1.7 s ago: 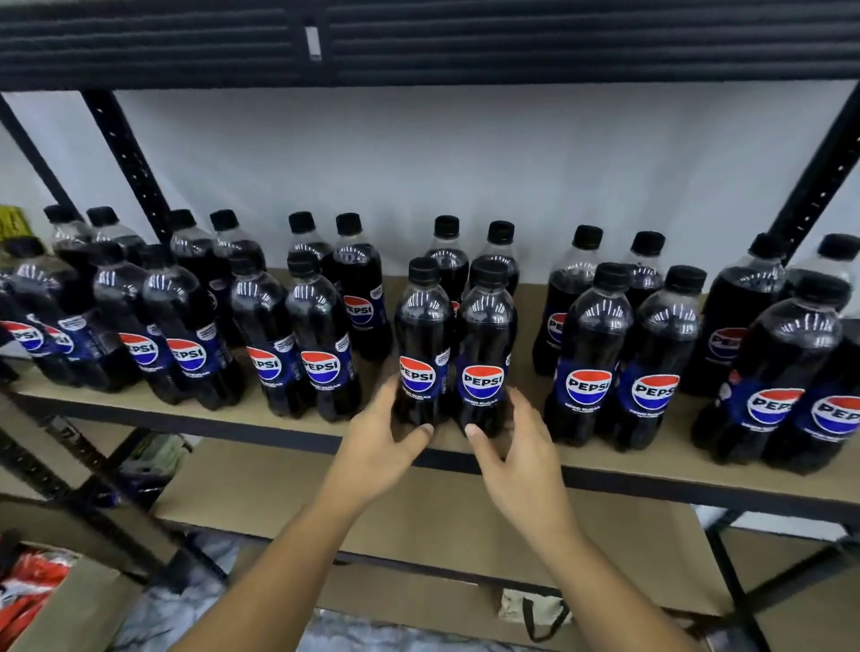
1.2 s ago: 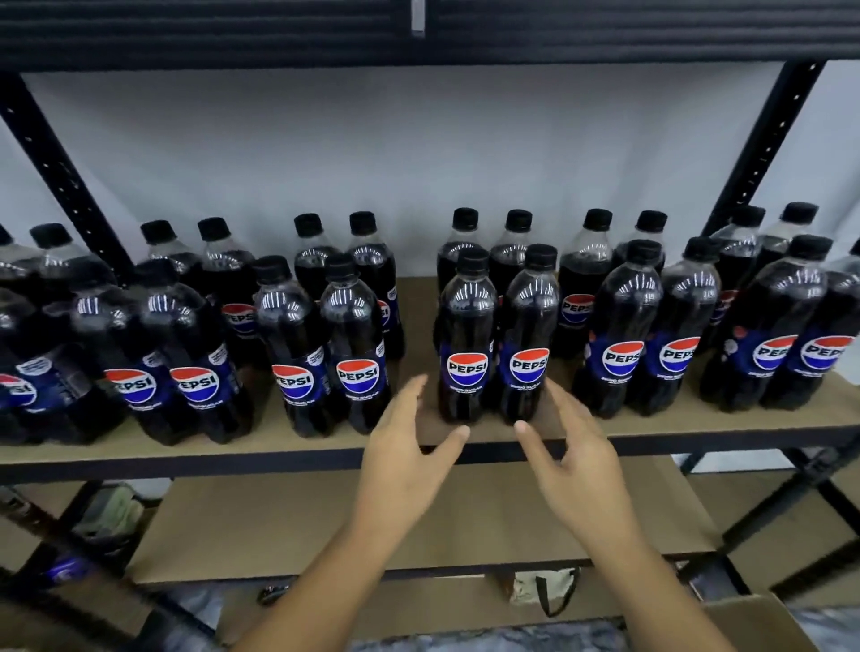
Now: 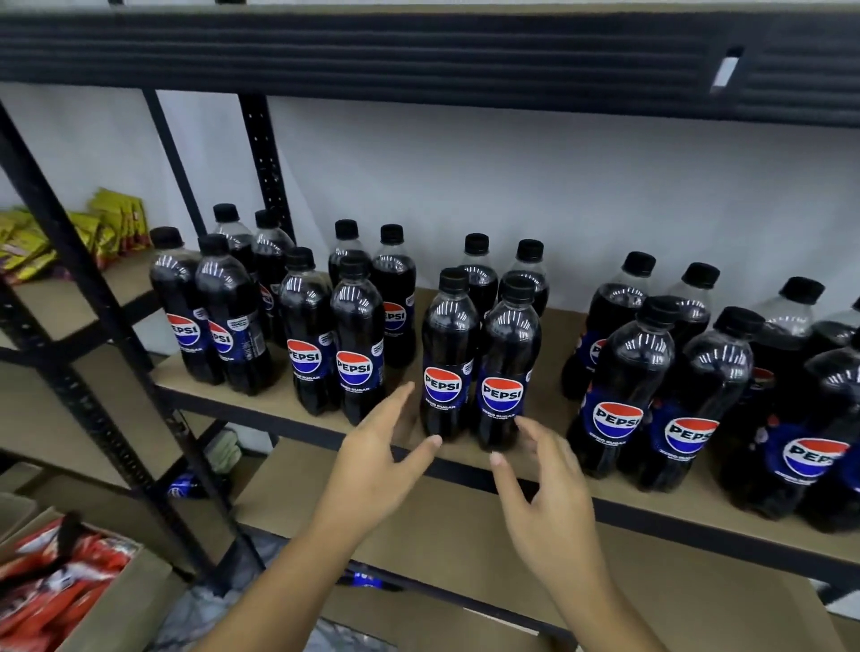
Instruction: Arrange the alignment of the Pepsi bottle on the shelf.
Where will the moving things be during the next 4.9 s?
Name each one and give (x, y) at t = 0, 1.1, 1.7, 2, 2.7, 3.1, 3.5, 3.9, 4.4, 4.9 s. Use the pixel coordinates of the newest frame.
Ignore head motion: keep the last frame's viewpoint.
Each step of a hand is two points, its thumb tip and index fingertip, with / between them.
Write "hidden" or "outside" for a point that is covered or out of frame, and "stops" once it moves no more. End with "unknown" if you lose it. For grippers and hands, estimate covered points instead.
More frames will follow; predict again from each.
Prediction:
Pepsi bottle: (185, 309) (185, 309) (185, 309) (185, 309) (165, 306) (76, 285) stops
Pepsi bottle: (234, 317) (234, 317) (234, 317) (234, 317) (242, 318) (214, 325) stops
left hand: (435, 436)/(412, 375) (307, 407)/(306, 364) (303, 403)/(300, 358) (210, 392)/(211, 367) (191, 372)/(168, 315) (121, 323)/(107, 272) (240, 263)/(262, 221) (304, 243)/(326, 225) (357, 236)/(367, 222) (355, 222)/(373, 206)
right hand: (499, 460)/(517, 419) (336, 419)/(386, 386) (336, 413)/(385, 386) (250, 414)/(275, 391) (219, 377)/(253, 354) (190, 335)/(227, 293) (302, 271)/(329, 232) (326, 248)/(353, 230) (371, 226)/(375, 232) (370, 207)/(384, 198)

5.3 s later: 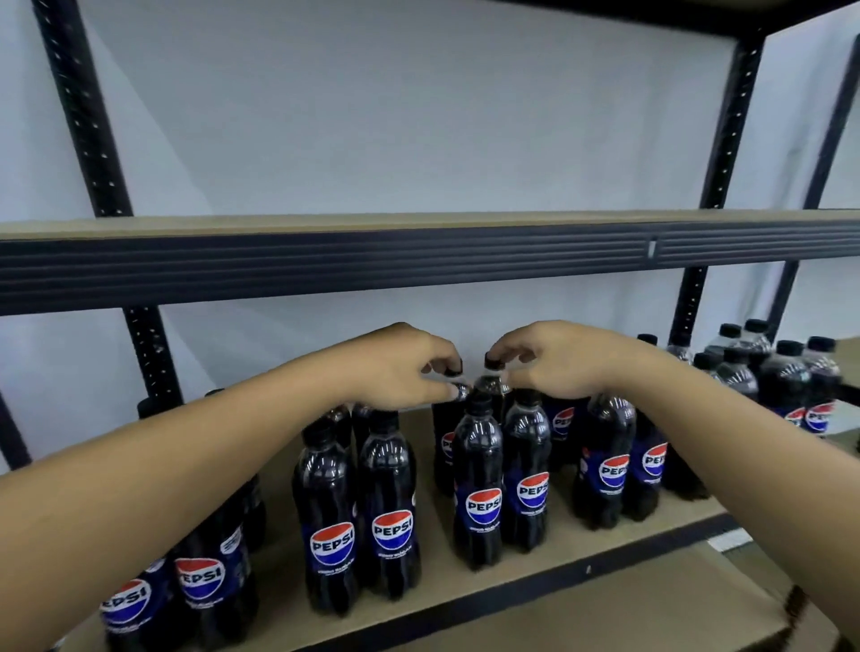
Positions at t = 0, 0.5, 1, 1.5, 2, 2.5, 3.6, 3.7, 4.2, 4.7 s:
left hand: (458, 390)/(456, 367) (505, 413)/(491, 402) (481, 373)/(467, 356) (490, 358)/(480, 344) (580, 359)/(570, 330) (580, 357)/(570, 349) (730, 352)/(704, 337) (744, 356)/(718, 339) (731, 373)/(716, 363) (796, 334)/(773, 321)
right hand: (500, 374)/(486, 356) (513, 398)/(498, 393) (486, 366)/(485, 360) (511, 348)/(498, 337) (610, 350)/(596, 326) (602, 350)/(588, 344) (745, 347)/(717, 334) (754, 351)/(722, 331) (747, 366)/(716, 346) (821, 322)/(791, 314)

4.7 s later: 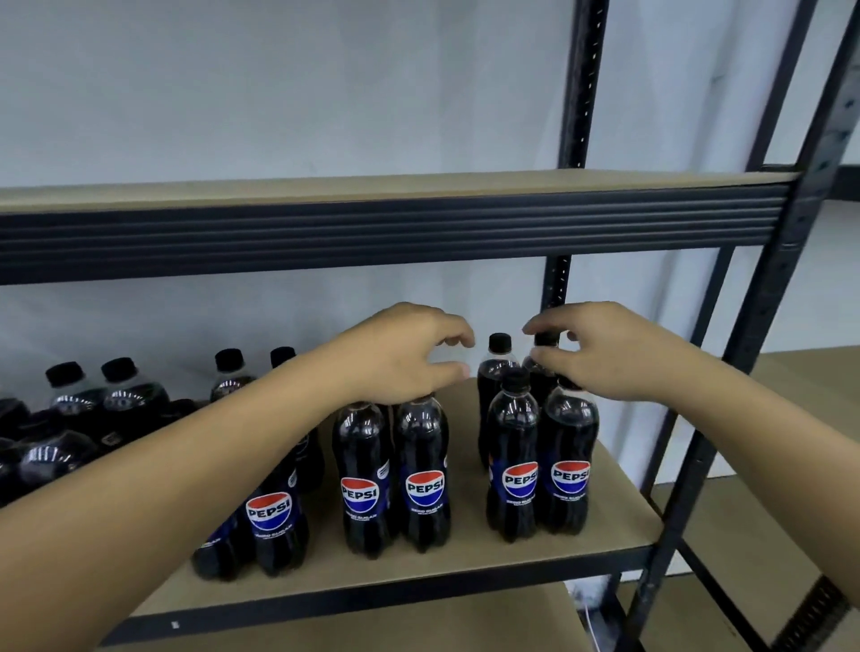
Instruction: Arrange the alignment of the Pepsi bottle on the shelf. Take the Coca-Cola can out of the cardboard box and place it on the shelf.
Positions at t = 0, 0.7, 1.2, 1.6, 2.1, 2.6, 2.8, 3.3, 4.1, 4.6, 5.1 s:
left hand: (468, 365)/(474, 341) (514, 342)/(503, 336) (546, 397)/(539, 382) (542, 400)/(545, 380) (522, 410)/(530, 371) outside/(660, 650) outside unknown
right hand: (536, 348)/(524, 330) (543, 335)/(532, 330) (564, 382)/(546, 364) (565, 382)/(550, 358) (560, 407)/(544, 360) outside outside unknown

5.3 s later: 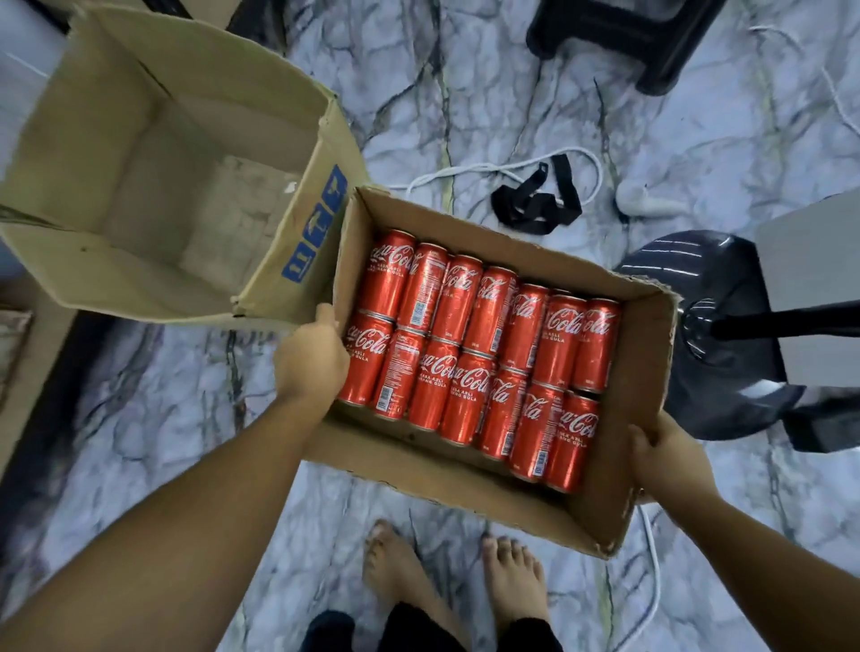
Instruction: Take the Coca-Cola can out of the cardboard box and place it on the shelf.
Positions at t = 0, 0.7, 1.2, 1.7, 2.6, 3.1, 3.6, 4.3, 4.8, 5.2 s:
cardboard box of Coca-Cola cans: (481, 370) (472, 444) (323, 488) (170, 551) (83, 538) stops
left hand: (326, 327)/(322, 325) (287, 490)/(279, 495) (121, 565)/(114, 575) outside outside unknown
right hand: (634, 433)/(631, 423) (623, 435)/(617, 435) (445, 468)/(452, 478) (218, 465)/(234, 467) outside unknown

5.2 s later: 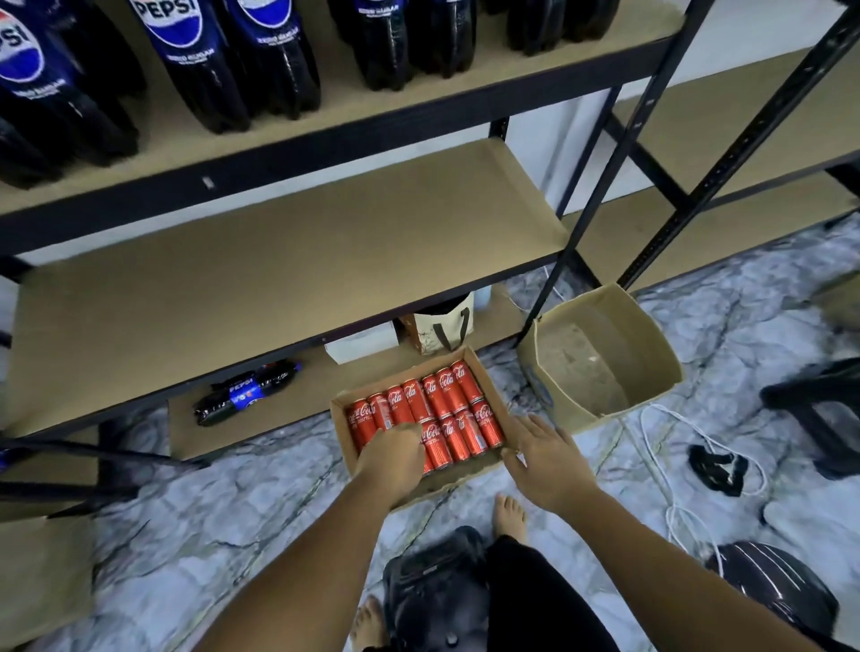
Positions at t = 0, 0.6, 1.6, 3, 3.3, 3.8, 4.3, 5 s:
red Coca-Cola can: (450, 390) (450, 390) (450, 390) (449, 391) (443, 389) (436, 386) (428, 386) (418, 278)
red Coca-Cola can: (466, 383) (466, 383) (466, 383) (463, 383) (462, 383) (457, 382) (452, 382) (446, 277)
left hand: (416, 441)/(418, 444) (425, 404)/(424, 396) (440, 424)/(438, 417) (454, 383)/(441, 374) (445, 380)/(432, 374) (443, 385)/(429, 366) (437, 390)/(432, 365) (423, 268)/(412, 238)
right hand: (507, 445)/(507, 413) (468, 398)/(469, 373) (458, 422)/(458, 396) (453, 376)/(460, 361) (451, 376)/(459, 363) (450, 385)/(454, 367) (448, 390)/(450, 365) (440, 268)/(452, 239)

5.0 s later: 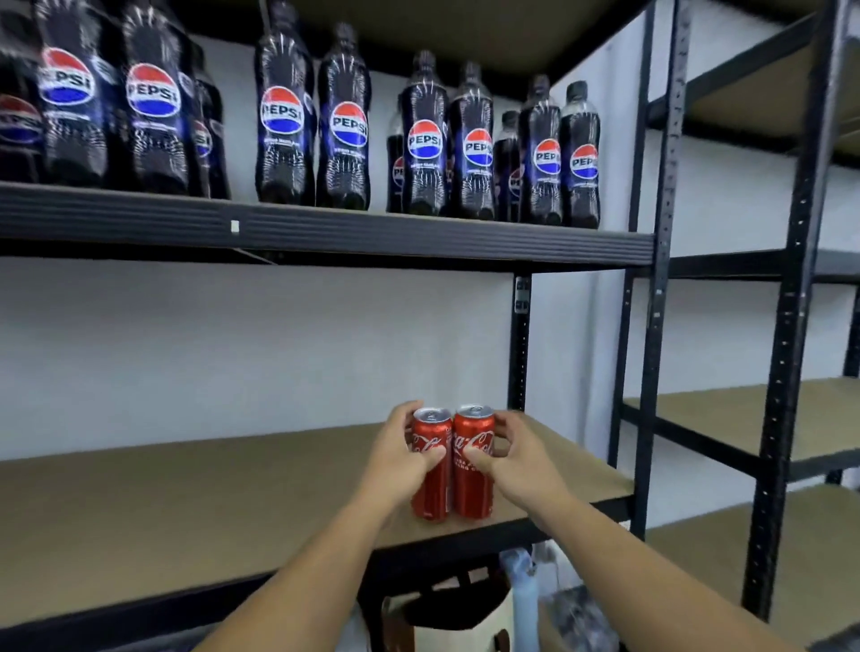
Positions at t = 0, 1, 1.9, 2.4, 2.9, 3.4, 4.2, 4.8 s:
red Coca-Cola can: (431, 464) (450, 407) (450, 394) stops
red Coca-Cola can: (473, 461) (479, 406) (477, 395) stops
left hand: (439, 453)/(428, 406) (443, 418)/(441, 399) (454, 413)/(444, 403) (453, 410)/(446, 405) (460, 419)/(456, 418) (461, 434)/(455, 424) outside/(466, 607) outside
right hand: (463, 452)/(479, 418) (469, 420)/(484, 395) (480, 413)/(487, 399) (478, 412)/(490, 408) (488, 414)/(485, 418) (478, 431)/(480, 431) outside/(493, 611) outside

